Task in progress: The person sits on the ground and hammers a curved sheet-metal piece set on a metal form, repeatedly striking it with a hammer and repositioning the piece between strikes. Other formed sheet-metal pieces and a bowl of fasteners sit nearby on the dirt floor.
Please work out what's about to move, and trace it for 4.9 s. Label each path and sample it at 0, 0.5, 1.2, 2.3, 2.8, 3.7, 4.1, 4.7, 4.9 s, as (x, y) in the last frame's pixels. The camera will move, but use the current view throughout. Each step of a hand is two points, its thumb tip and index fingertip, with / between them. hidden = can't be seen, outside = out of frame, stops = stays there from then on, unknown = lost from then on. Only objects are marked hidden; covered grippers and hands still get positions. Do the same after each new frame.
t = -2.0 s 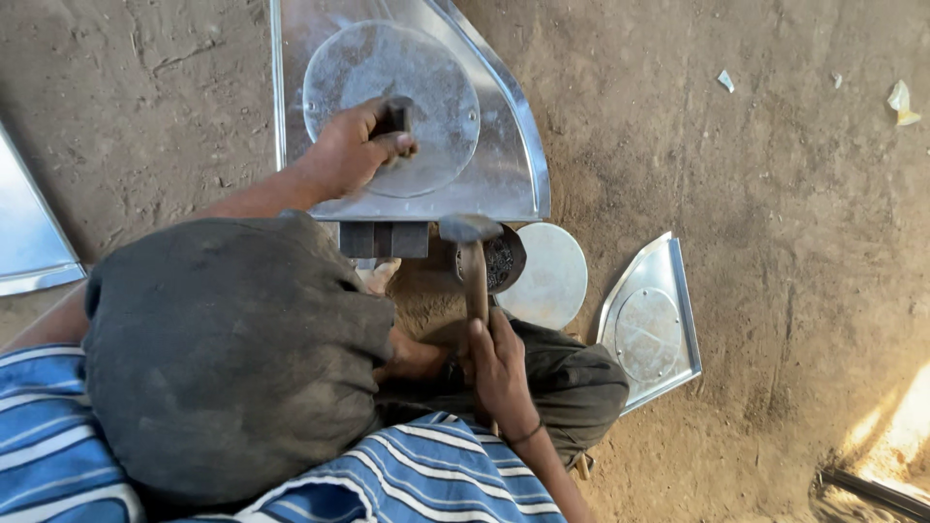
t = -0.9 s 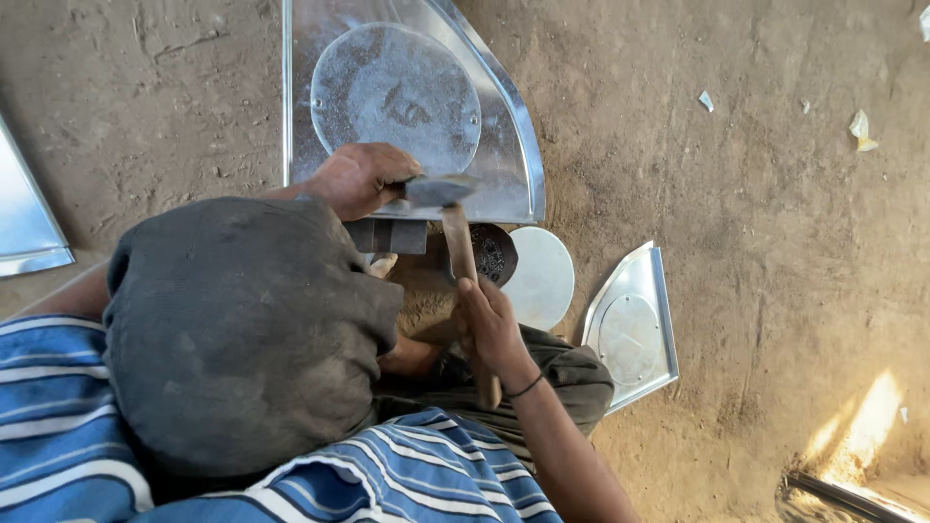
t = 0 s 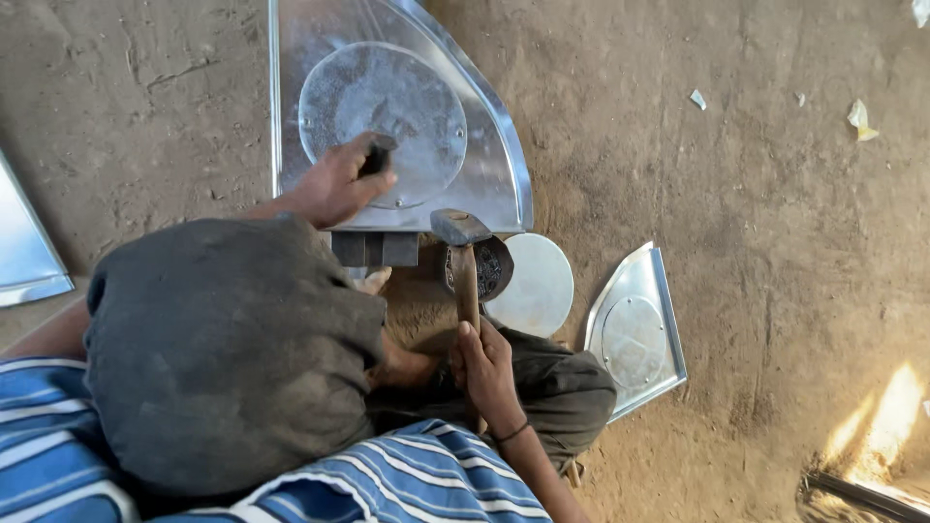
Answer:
wooden-handled hammer: (466, 291) (721, 437) (735, 357) (500, 224) (456, 233) (453, 231) (436, 249) (489, 200) (486, 250)
dark steel punch: (378, 155) (357, 231) (355, 165) (362, 209) stops
large quarter-circle sheet-metal panel with riveted disc: (391, 125) (388, 129) (388, 75) (384, 108) (385, 106) (383, 108) (385, 110) stops
left hand: (393, 181)/(384, 172) (363, 237)/(353, 220) (371, 175)/(360, 151) (366, 216)/(367, 191) (355, 217)/(359, 191) (356, 220)/(360, 191) (355, 213)/(358, 190) (358, 214)/(354, 199) (355, 216)/(354, 200)
right hand: (467, 328)/(465, 351) (687, 377)/(640, 369) (566, 266)/(563, 260) (488, 246)/(475, 277) (455, 261)/(449, 290) (453, 253)/(452, 268) (454, 256)/(449, 284) (487, 257)/(478, 276) (471, 274)/(464, 274)

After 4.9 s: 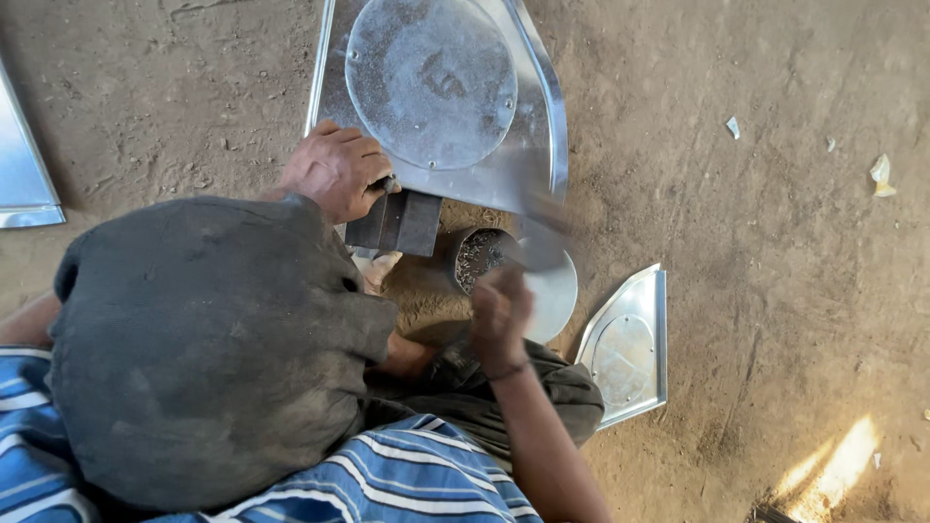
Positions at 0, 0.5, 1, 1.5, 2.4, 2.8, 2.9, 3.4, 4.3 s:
wooden-handled hammer: (517, 254) (459, 241) (519, 221) (496, 254) (552, 264) (711, 407) (488, 263) (483, 250) (546, 261)
dark steel punch: (385, 185) (386, 184) (386, 185) (386, 188) (446, 130) (439, 153) (432, 134) (426, 154) (418, 89)
left hand: (379, 191)/(381, 174) (383, 185)/(381, 174) (380, 193)/(379, 173) (378, 192)/(378, 176) (447, 145)/(451, 134) (443, 172)/(450, 152) (444, 164)/(451, 146) (442, 175)/(445, 161) (437, 100)/(435, 96)
right hand: (499, 278)/(488, 275) (474, 261)/(460, 288) (509, 257)/(492, 278) (469, 272)/(471, 276) (531, 306)/(517, 319) (599, 349)/(555, 331) (488, 285)/(482, 307) (500, 266)/(491, 291) (502, 258)/(486, 280)

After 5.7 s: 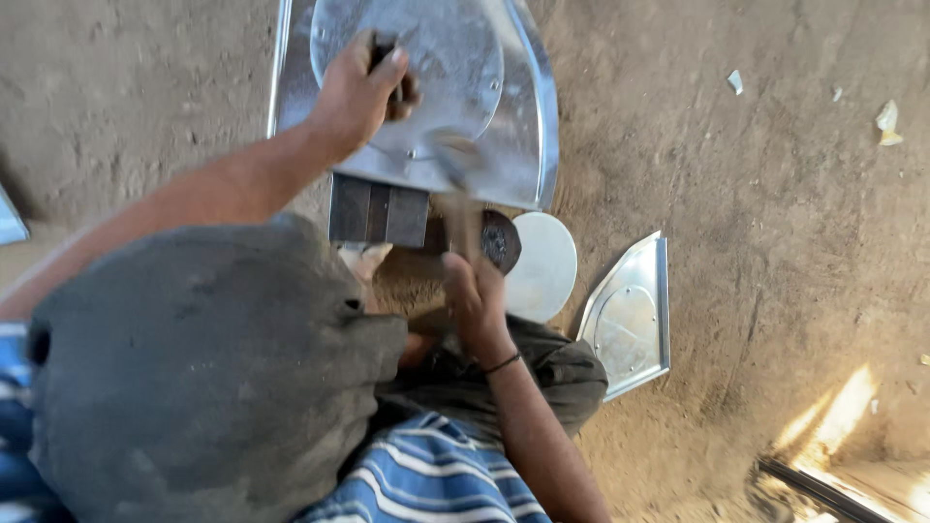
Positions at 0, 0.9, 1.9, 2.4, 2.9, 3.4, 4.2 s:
wooden-handled hammer: (464, 232) (432, 328) (432, 328) (455, 319) (455, 242) (478, 231) (490, 241)
dark steel punch: (385, 61) (400, 131) (368, 178) (391, 181) (383, 164) stops
left hand: (414, 52)/(409, 60) (412, 160)/(396, 119) (384, 175)/(374, 161) (394, 200)/(400, 165) (378, 177)/(378, 158) (371, 168)/(376, 159) (367, 172)/(375, 161)
right hand: (460, 255)/(459, 279) (480, 267)/(476, 269) (461, 276)/(463, 276) (448, 355)/(455, 349) (474, 254)/(453, 276) (480, 245)/(461, 274) (470, 252)/(456, 278)

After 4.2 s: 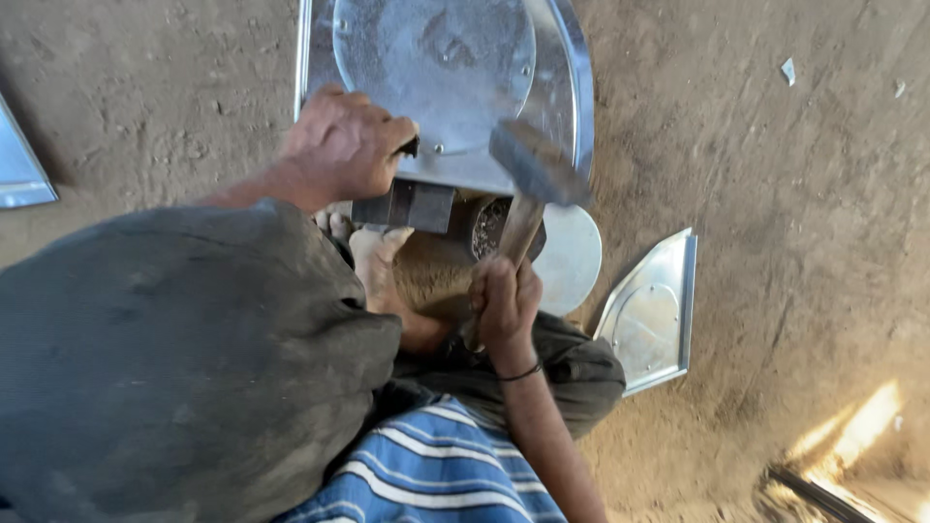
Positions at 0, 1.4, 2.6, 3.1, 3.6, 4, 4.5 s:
wooden-handled hammer: (517, 232) (465, 304) (465, 304) (465, 304) (465, 304) (465, 304) (451, 286)
dark steel punch: (408, 147) outside hidden (424, 33) (378, 171) hidden hidden
large quarter-circle sheet-metal panel with riveted disc: (440, 70) (411, 139) (410, 29) outside (433, 46) (421, 48) (421, 47)
left hand: (392, 151)/(401, 140) (391, 16)/outside (336, 132)/(381, 111) (407, 29)/(431, 20) (395, 141)/(415, 126) (363, 154)/(403, 136) (358, 158)/(402, 137)
right hand: (494, 241)/(477, 267) (499, 324)/(501, 318) (456, 309)/(456, 299) (435, 131)/(438, 124) (478, 215)/(466, 212) (466, 217)/(453, 216) (434, 294)/(459, 273)

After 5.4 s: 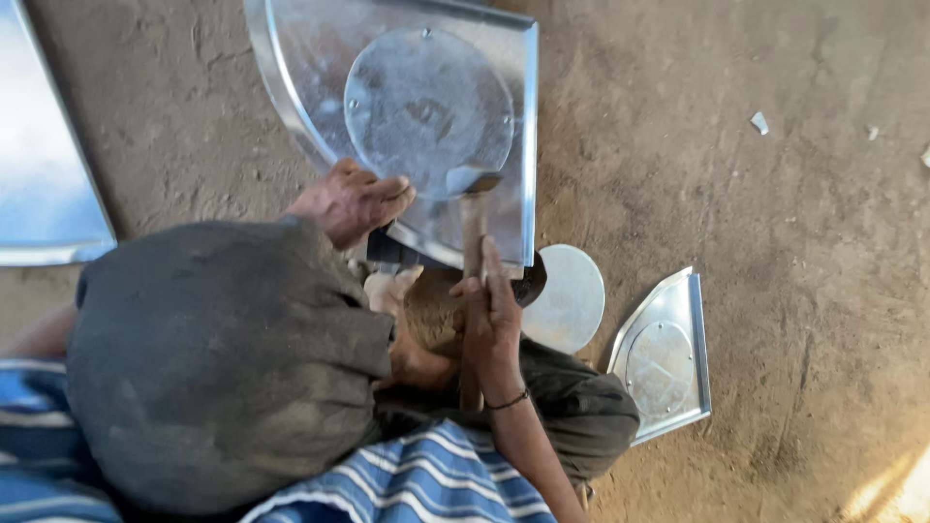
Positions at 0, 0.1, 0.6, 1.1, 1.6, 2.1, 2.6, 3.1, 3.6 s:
wooden-handled hammer: (474, 261) (480, 259) (473, 268) (478, 290) outside (765, 293) (502, 315) (561, 328) (470, 274)
dark steel punch: hidden hidden hidden (396, 126) (439, 181) (438, 165) (436, 184) hidden hidden
left hand: (373, 211)/(413, 193) (377, 215)/(412, 193) (377, 215)/(409, 192) (416, 141)/(420, 142) (452, 202)/(446, 186) (449, 188)/(448, 177) (447, 190)/(449, 179) (374, 153)/(337, 176) (393, 161)/(379, 164)
right hand: (468, 282)/(487, 241) (473, 280)/(493, 239) (468, 286)/(482, 242) (463, 291)/(469, 303) outside/(906, 430) (643, 338)/(634, 357) (474, 340)/(479, 353) (535, 352)/(524, 361) (478, 287)/(474, 308)

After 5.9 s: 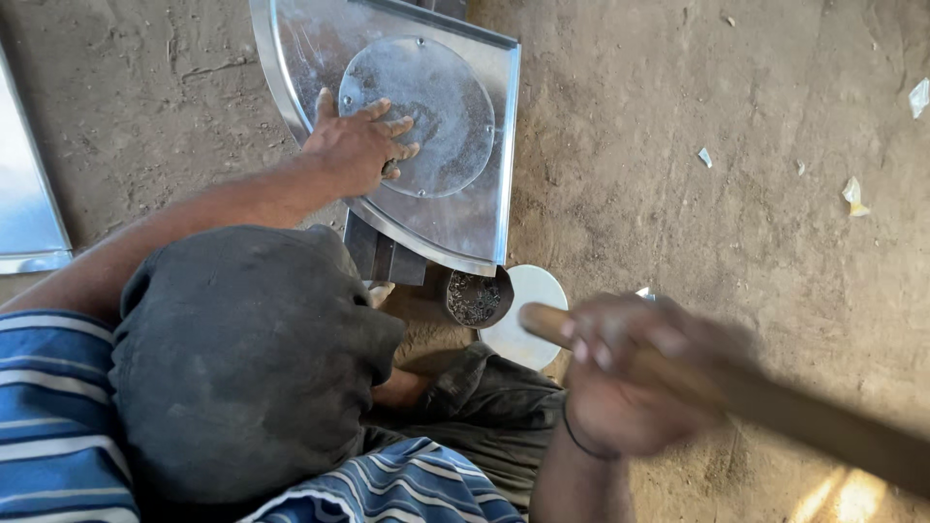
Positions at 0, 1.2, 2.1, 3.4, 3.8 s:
wooden-handled hammer: (777, 407) (459, 256) (470, 246) (503, 269) (583, 291)
dark steel punch: (388, 170) (389, 168) (389, 169) (396, 146) (426, 168)
left hand: (396, 180)/(419, 153) (391, 173)/(413, 150) (386, 179)/(417, 151) (406, 152)/(411, 143) (438, 181)/(435, 170)
right hand: (667, 377)/(635, 383) (493, 271)/(484, 297) (487, 266)/(482, 290) (487, 294)/(477, 322) (550, 338)/(522, 363)

